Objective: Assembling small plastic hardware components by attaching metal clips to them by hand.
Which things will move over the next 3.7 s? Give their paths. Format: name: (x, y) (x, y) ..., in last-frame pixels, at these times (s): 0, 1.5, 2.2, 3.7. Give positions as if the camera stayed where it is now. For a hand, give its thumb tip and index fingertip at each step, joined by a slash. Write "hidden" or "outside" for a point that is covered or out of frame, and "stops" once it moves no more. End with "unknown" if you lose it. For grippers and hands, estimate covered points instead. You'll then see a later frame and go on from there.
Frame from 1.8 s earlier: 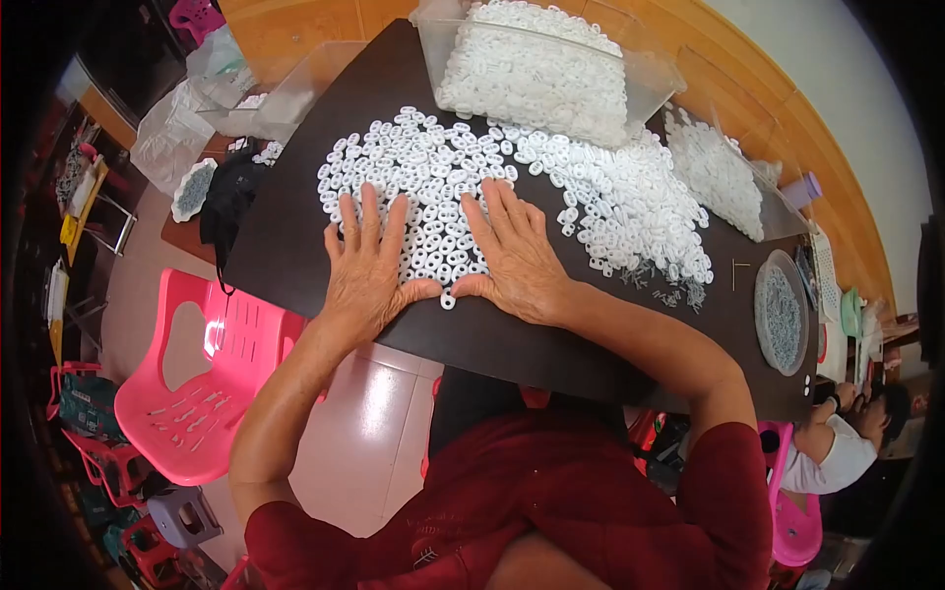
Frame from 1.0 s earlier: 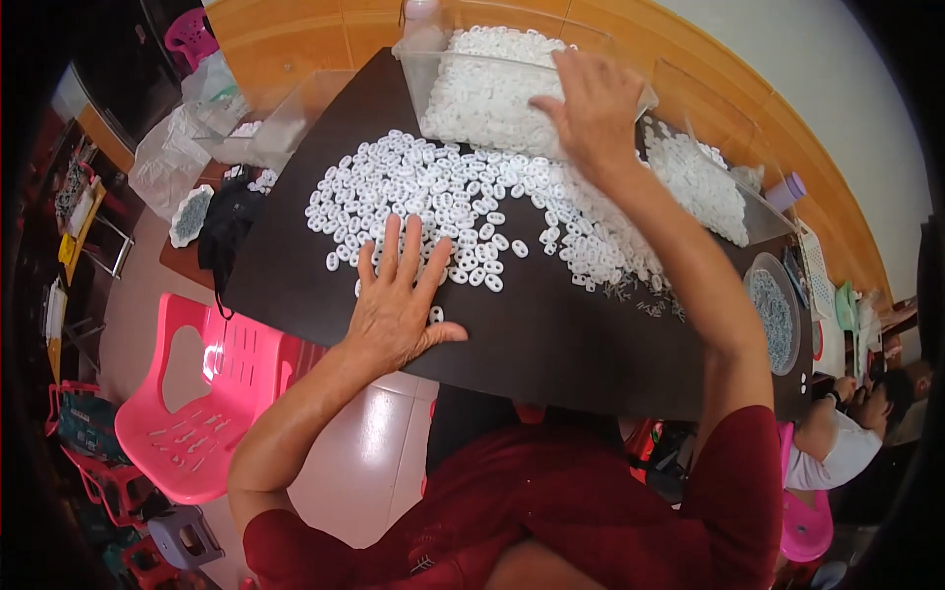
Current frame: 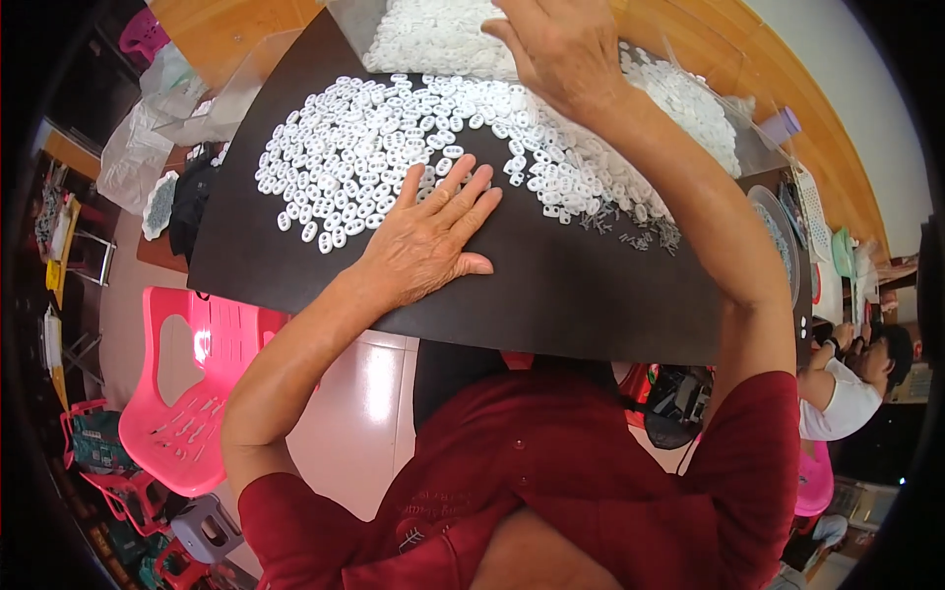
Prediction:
small white plastic insert: hidden (520, 172) (535, 192) (558, 261)
left hand: (489, 269)/(493, 192) (514, 174)/(522, 160) (525, 199)/(520, 192) (558, 254)/(555, 255)
right hand: (498, 25)/(517, 14) (638, 243)/(643, 232) (645, 245)/(650, 233) (642, 235)/(640, 236)

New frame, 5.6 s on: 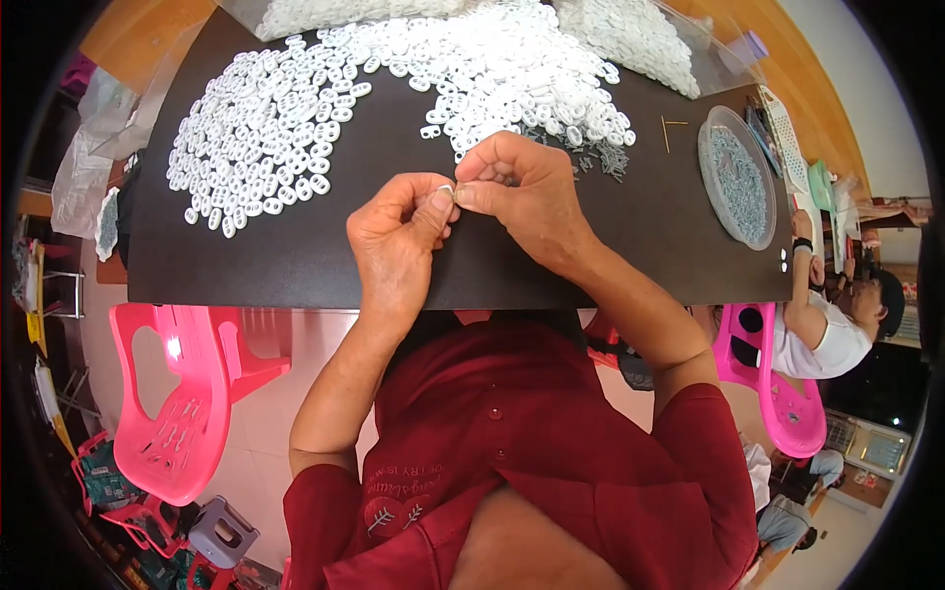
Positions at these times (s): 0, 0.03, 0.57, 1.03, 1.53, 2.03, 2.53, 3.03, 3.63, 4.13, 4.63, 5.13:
small white plastic insert: (446, 192) (444, 188) (432, 191) (434, 190) (431, 189) (431, 197) (417, 201) (420, 200) stops
small metal spring: (455, 190) (453, 187) (446, 185) (447, 183) (443, 180) (441, 188) (429, 190) (430, 191) (430, 192) hidden hidden hidden
white oval two-hole shell: hidden hidden hidden (464, 139) (460, 168) (449, 174) (452, 171) (446, 181) (438, 180) (431, 190) stops
left hand: (448, 191)/(453, 189) (447, 189)/(453, 186) (429, 189)/(435, 184) (428, 187)/(436, 180) (428, 187)/(431, 178) (430, 196)/(432, 186) (416, 199)/(417, 189) (415, 200)/(421, 190) (417, 199)/(422, 191) (418, 199)/(422, 187) (426, 200)/(419, 170) (429, 201)/(420, 168)
right hand: (461, 195)/(464, 182) (461, 192)/(463, 180) (484, 135)/(469, 127) (481, 144)/(470, 138) (470, 163)/(456, 159) (459, 170)/(447, 162) (464, 171)/(444, 158) (455, 172)/(439, 171) (448, 174)/(437, 168) (445, 186)/(431, 178) stops

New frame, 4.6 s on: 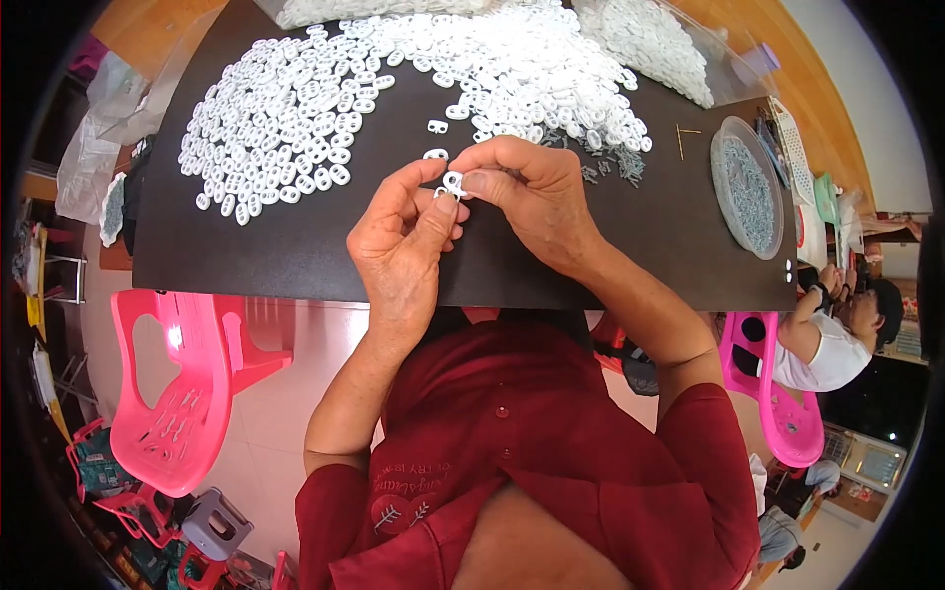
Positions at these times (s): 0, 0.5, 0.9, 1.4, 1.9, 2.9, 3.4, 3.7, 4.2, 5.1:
white oval two-hole shell: (455, 183) (453, 183) (453, 182) (457, 180) (460, 176) (456, 188) (444, 184) (440, 187) (445, 190) (437, 192)
left hand: (450, 194)/(443, 164) (452, 195)/(444, 162) (453, 194)/(443, 159) (452, 191)/(448, 160) (447, 187)/(446, 158) (446, 197)/(440, 172) (428, 187)/(435, 164) (422, 190)/(429, 166) (444, 206)/(435, 167) (436, 208)/(427, 173)
right hand: (470, 180)/(459, 171) (471, 178)/(460, 170) (475, 182)/(461, 169) (467, 193)/(457, 165) (469, 197)/(461, 161) (464, 201)/(459, 169) (459, 196)/(455, 168) (455, 202)/(447, 173) (467, 187)/(455, 174) (458, 189)/(446, 176)

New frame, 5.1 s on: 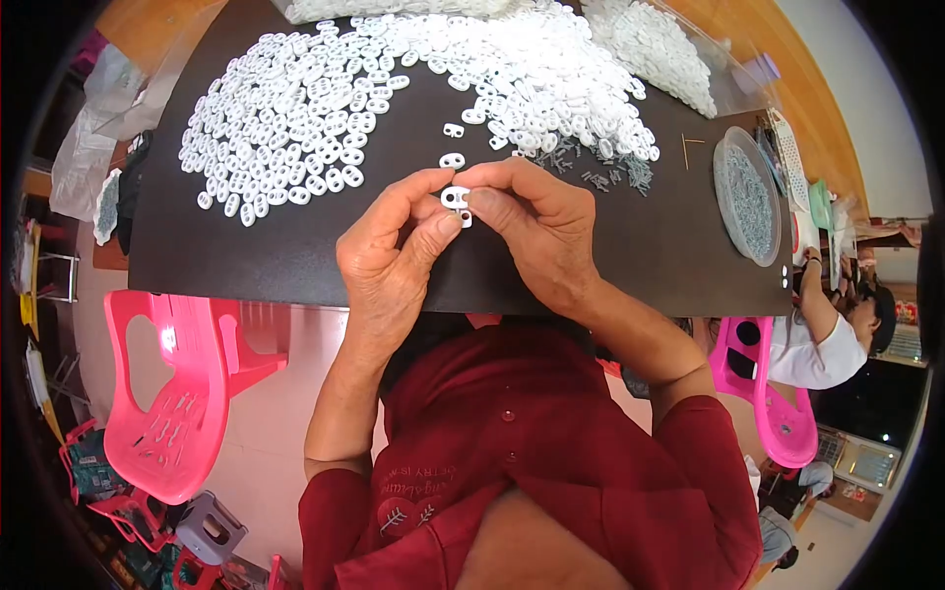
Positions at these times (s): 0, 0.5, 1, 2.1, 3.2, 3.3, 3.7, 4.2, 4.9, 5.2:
small white plastic insert: (464, 218) (459, 218) (453, 220) (452, 215) (448, 225) (448, 225) (445, 224) (352, 179) hidden hidden
white oval two-hole shell: (456, 198) (453, 198) (451, 202) (450, 203) (446, 216) (447, 216) (444, 219) (349, 174) hidden hidden
left hand: (456, 214)/(446, 178) (452, 213)/(444, 181) (440, 210)/(437, 185) (434, 207)/(435, 188) (425, 217)/(434, 202) (425, 217)/(433, 203) (420, 214)/(432, 206) (346, 172)/(344, 162) (434, 153)/(435, 134) (442, 131)/(442, 117)
right hand: (477, 196)/(465, 182) (474, 198)/(462, 185) (475, 203)/(460, 189) (458, 224)/(454, 188) (447, 228)/(459, 196) (448, 229)/(459, 198) (447, 226)/(454, 205) (504, 183)/(496, 157) (687, 48)/(687, 46) (732, 33)/(738, 26)

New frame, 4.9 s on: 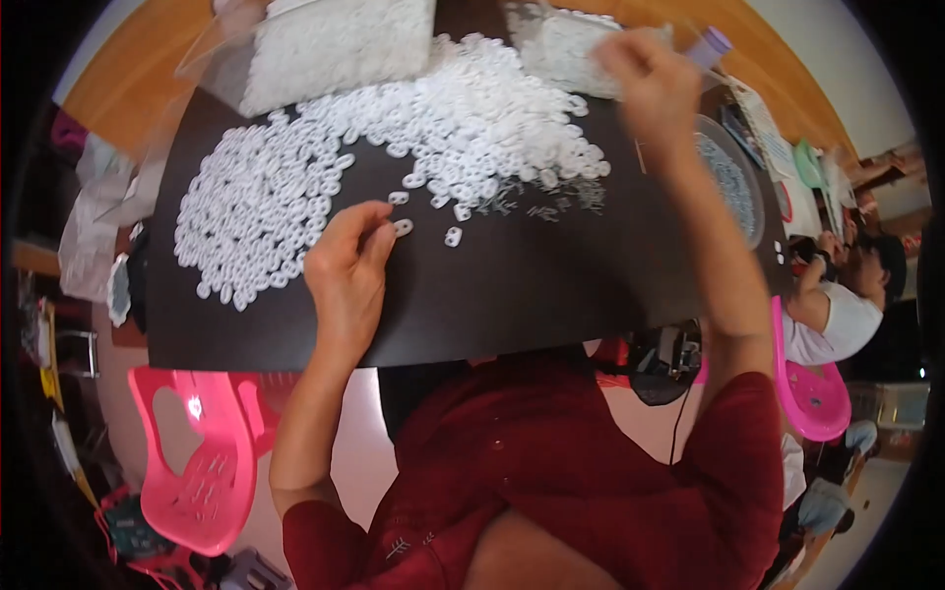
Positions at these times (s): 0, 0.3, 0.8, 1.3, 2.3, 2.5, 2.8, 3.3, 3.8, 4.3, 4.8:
small white plastic insert: (399, 198) (399, 198) (390, 197) (446, 273) (444, 276) (441, 259) (457, 250) (455, 243) (453, 237) (441, 252) (441, 257)
small metal spring: hidden hidden hidden hidden (476, 228) (471, 235) (470, 242) (478, 237) (486, 231) (454, 249) (452, 254)
left hand: (384, 225)/(382, 207) (393, 200)/(389, 188) (395, 204)/(387, 194) (443, 269)/(445, 267) (444, 273)/(443, 270) (444, 259)/(445, 255) (464, 250)/(466, 246) (475, 233)/(471, 235) (460, 240)/(455, 220) (449, 256)/(449, 242) (444, 264)/(443, 250)
right hand: (601, 58)/(603, 55) (654, 22)/(659, 13) (522, 191)/(516, 181) (539, 214)/(536, 203) (486, 226)/(492, 225) (484, 236)/(487, 232) (482, 245)/(479, 245) (506, 206)/(505, 204) (498, 231)/(499, 226) (468, 250)/(465, 234) (460, 257)/(456, 239)

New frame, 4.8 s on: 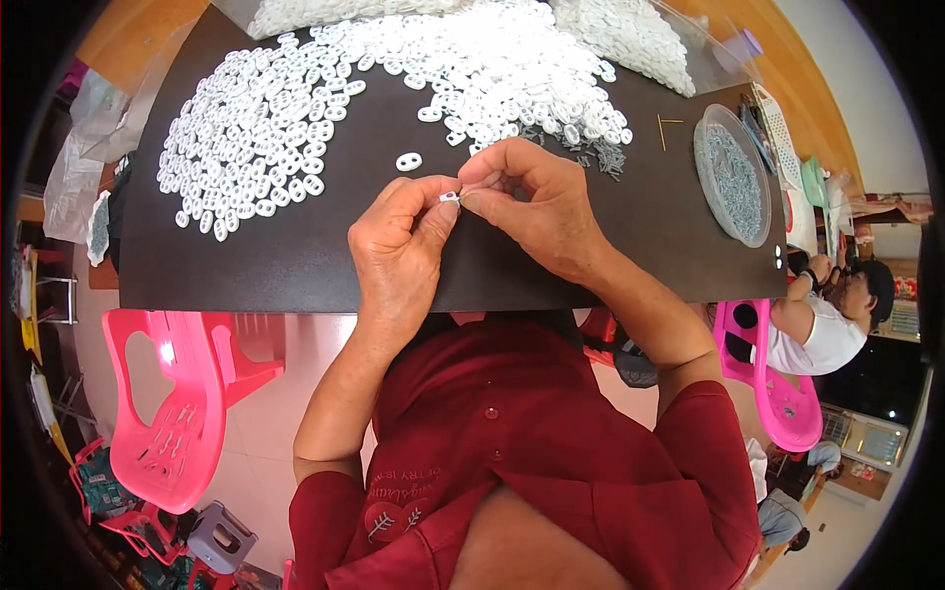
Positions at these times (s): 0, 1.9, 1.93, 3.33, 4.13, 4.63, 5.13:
small white plastic insert: (449, 196) (383, 198) (382, 197) (414, 203) (419, 204) (419, 201) (427, 200)
small metal spring: (461, 195) (394, 188) (393, 187) (422, 194) hidden hidden hidden
white oval two-hole shell: (409, 161) (418, 161) (418, 162) (430, 180) (420, 192) stops
left hand: (451, 204)/(452, 189) (385, 199)/(387, 183) (384, 198)/(386, 182) (414, 202)/(416, 190) (420, 203)/(414, 176) (417, 202)/(413, 172) (412, 199)/(415, 171)
right hand: (470, 199)/(468, 179) (427, 162)/(421, 149) (428, 168)/(422, 152) (442, 175)/(432, 169) (439, 187)/(428, 178) (438, 188)/(430, 177) (440, 208)/(427, 176)

